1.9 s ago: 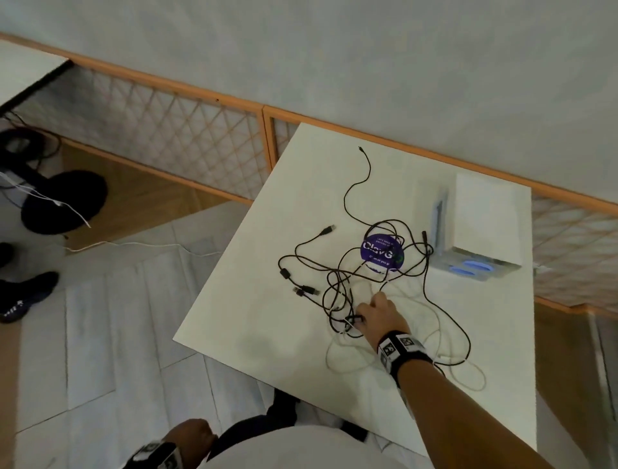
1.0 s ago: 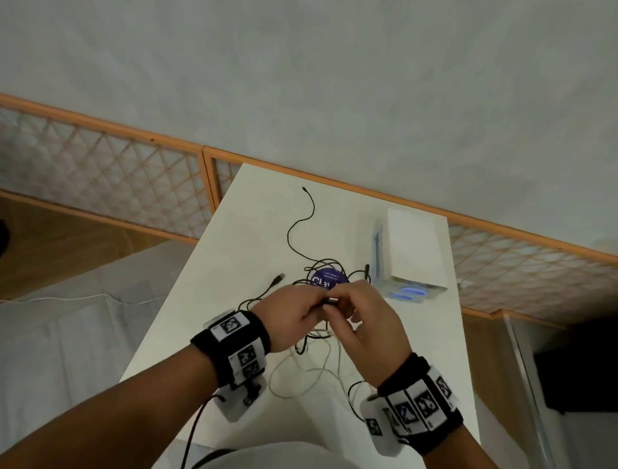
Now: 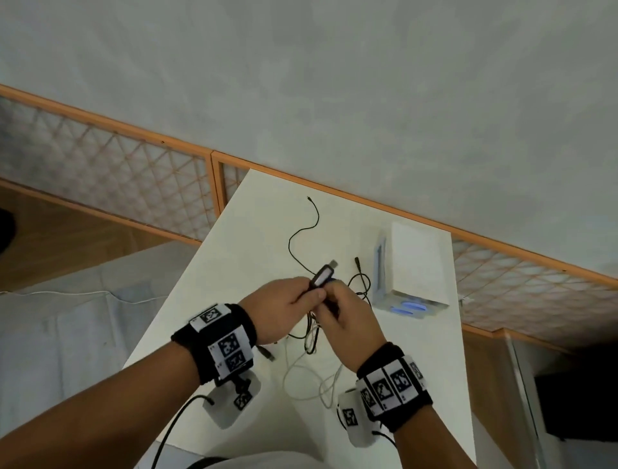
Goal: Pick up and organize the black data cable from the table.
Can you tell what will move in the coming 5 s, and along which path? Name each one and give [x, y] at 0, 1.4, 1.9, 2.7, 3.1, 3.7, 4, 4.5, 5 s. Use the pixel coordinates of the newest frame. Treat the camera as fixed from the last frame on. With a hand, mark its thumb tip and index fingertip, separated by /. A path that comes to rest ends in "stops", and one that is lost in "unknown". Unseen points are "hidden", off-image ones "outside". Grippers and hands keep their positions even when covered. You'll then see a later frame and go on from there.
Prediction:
thick black USB data cable: [312, 324] [314, 324] [317, 313] [317, 282] [318, 291] [333, 383] [336, 370] [353, 370] [317, 387]
thin black cable: [299, 261] [299, 261] [299, 261] [305, 259] [300, 268] [297, 283] stops
thin white cable: [309, 375] [309, 375] [309, 375] [300, 295] [321, 317] [381, 398] stops
left hand: [322, 291]/[311, 309] [315, 306]/[312, 303] [325, 271]/[296, 286] [278, 304]/[254, 318] [281, 302]/[254, 319] [280, 295]/[285, 300] [297, 302]/[304, 315] [317, 347]/[321, 355] [309, 361]/[304, 362]
right hand: [316, 297]/[316, 302] [331, 297]/[329, 302] [324, 324]/[325, 326] [363, 222]/[353, 214] [367, 247]/[350, 237] [444, 345]/[436, 334] [520, 416]/[516, 421] [392, 363]/[392, 336] [336, 398]/[336, 417]

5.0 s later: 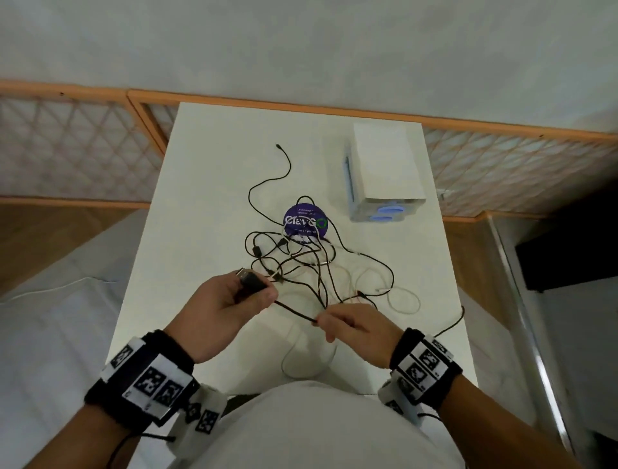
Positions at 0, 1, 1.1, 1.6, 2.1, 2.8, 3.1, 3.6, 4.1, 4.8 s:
thick black USB data cable: [297, 312] [279, 291] [282, 288] [284, 290] [314, 279] [278, 281] [281, 276] [291, 290] [327, 295] [307, 291]
thin black cable: [270, 220] [270, 220] [270, 220] [270, 220] [276, 212] [263, 196] [248, 205] [281, 196] stops
thin white cable: [343, 290] [343, 290] [343, 290] [343, 290] [277, 269] [272, 299] [296, 274] [300, 295] [300, 218] [289, 248]
left hand: [278, 291]/[275, 293] [260, 254]/[278, 267] [266, 252]/[282, 260] [271, 244]/[276, 260] [298, 318]/[287, 330] [265, 218]/[283, 222] [248, 220]/[255, 220] [315, 239]/[319, 256] [326, 276]/[322, 295] [267, 193]/[280, 204]
right hand: [320, 317]/[325, 332] [289, 292]/[285, 296] [293, 300]/[289, 304] [298, 284]/[293, 293] [316, 184]/[311, 188] [290, 263]/[293, 274] [315, 307]/[315, 312] [343, 245]/[322, 277] [322, 205]/[310, 219] [311, 238]/[324, 268]

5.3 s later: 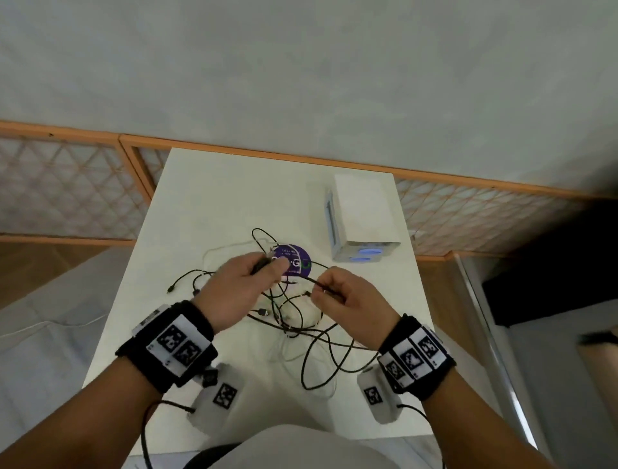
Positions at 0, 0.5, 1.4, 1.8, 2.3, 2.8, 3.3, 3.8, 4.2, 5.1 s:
thick black USB data cable: [309, 331] [284, 314] [271, 261] [290, 322] [304, 300] [299, 257] [259, 250] [272, 250] [268, 268] [290, 311]
thin black cable: [266, 242] [266, 242] [266, 242] [266, 242] [266, 242] [281, 236] [246, 201] [239, 248] [238, 250] [214, 255]
thin white cable: [295, 324] [316, 327] [316, 327] [316, 327] [316, 327] [315, 278] [317, 238] [311, 263] [293, 273] [265, 272]
left hand: [284, 258]/[274, 281] [242, 270]/[229, 292] [187, 239]/[198, 257] [278, 285]/[277, 305] [285, 270]/[263, 291] [262, 293]/[243, 307] [251, 325]/[231, 337] [250, 320]/[226, 336] [220, 332]/[217, 352] [240, 287]/[244, 293]
right hand: [313, 295]/[317, 295] [328, 305]/[334, 313] [379, 271]/[376, 281] [307, 291]/[310, 296] [317, 277]/[321, 284] [304, 233]/[305, 246] [303, 168]/[298, 177] [320, 152]/[306, 159] [350, 170]/[360, 187] [326, 216]/[309, 209]

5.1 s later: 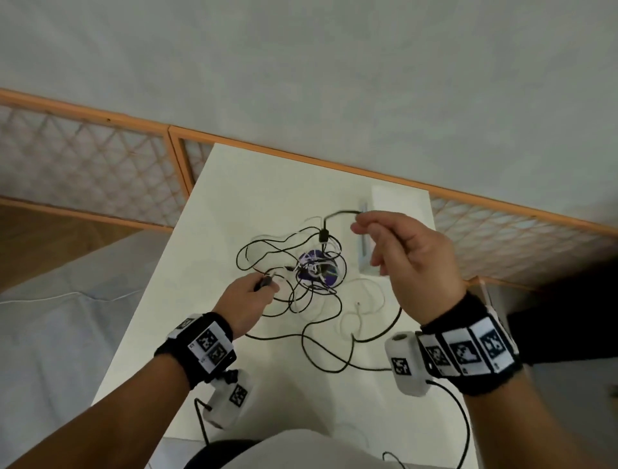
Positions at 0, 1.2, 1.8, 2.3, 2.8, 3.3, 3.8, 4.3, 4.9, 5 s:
thick black USB data cable: [323, 319] [313, 354] [320, 318] [320, 307] [295, 326] [336, 336] [290, 241] [307, 245] [288, 254] [294, 244]
thin white cable: [323, 280] [338, 289] stops
left hand: [273, 287]/[275, 294] [327, 317]/[335, 321] [298, 260]/[317, 248] [314, 254]/[325, 253] [255, 223]/[234, 238] [343, 295]/[317, 313] [226, 208]/[218, 233] [360, 302]/[353, 302] [330, 280]/[328, 276] [330, 271]/[322, 275]
right hand: [376, 229]/[360, 220] [335, 272]/[321, 283] [336, 309]/[323, 311] [326, 313]/[319, 315] [381, 340]/[387, 353] [353, 309]/[362, 314] [381, 308]/[384, 335] [346, 234]/[351, 266] [339, 223]/[342, 257] [359, 199]/[338, 230]

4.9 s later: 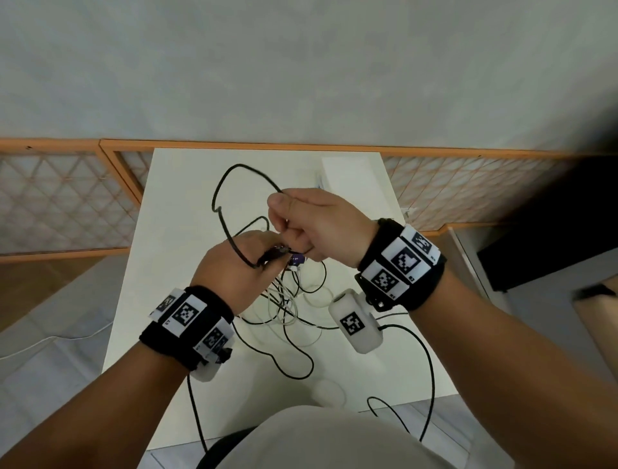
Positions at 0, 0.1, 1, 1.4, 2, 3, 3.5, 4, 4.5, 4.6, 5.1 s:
thick black USB data cable: [237, 237] [239, 226] [245, 181] [243, 212] [290, 284] [323, 323] [322, 335] [292, 328] [267, 342] [265, 344] [291, 329]
thin black cable: [285, 295] [285, 295] [285, 295] [285, 295] [285, 295] [285, 295] [285, 295] [285, 295] [285, 295] [285, 295] [267, 253]
thin white cable: [295, 314] [295, 314] [295, 314] [295, 314] [295, 314] [295, 314] [295, 314] [295, 314] [295, 314] [295, 314] [282, 234]
left hand: [287, 254]/[285, 251] [285, 245]/[278, 251] [251, 156]/[242, 172] [246, 175]/[240, 198] [304, 262]/[280, 275] [297, 285]/[287, 305] [283, 242]/[273, 277] [273, 268]/[272, 292] [251, 286]/[256, 298] [250, 286]/[256, 300] [276, 271]/[274, 296]
right hand: [275, 195]/[285, 226] [286, 166]/[276, 202] [319, 182]/[316, 197] [348, 185]/[346, 195] [455, 292]/[464, 283] [392, 291]/[413, 298] [399, 325]/[402, 330] [322, 282]/[326, 288] [310, 289]/[308, 285] [310, 288]/[311, 286] [348, 257]/[338, 244]

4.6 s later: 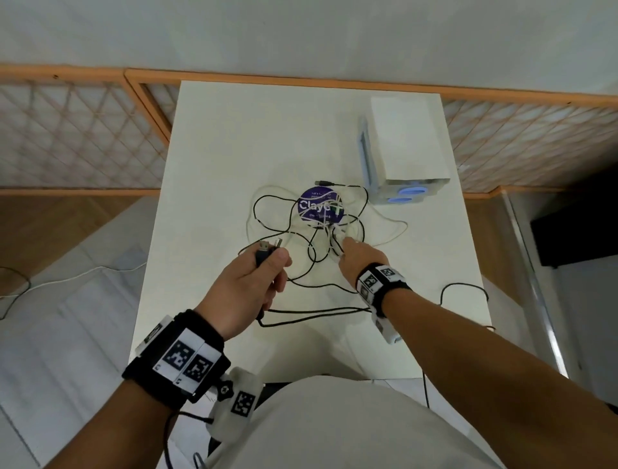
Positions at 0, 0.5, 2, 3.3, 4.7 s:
thick black USB data cable: [295, 314] [324, 301] [322, 315] [327, 288] [358, 306]
thin black cable: [295, 227] [303, 216] [279, 225] [295, 203] [301, 214]
thin white cable: [328, 220] [331, 215] [328, 221] [349, 228] [340, 223]
left hand: [281, 250]/[286, 265] [310, 235]/[306, 263] [331, 235]/[337, 261] [322, 218]/[326, 224] [388, 268]/[372, 268]
right hand: [344, 252]/[345, 249] [397, 227]/[388, 210] [337, 226]/[342, 253] [374, 280]/[363, 288] [380, 255]/[375, 259]

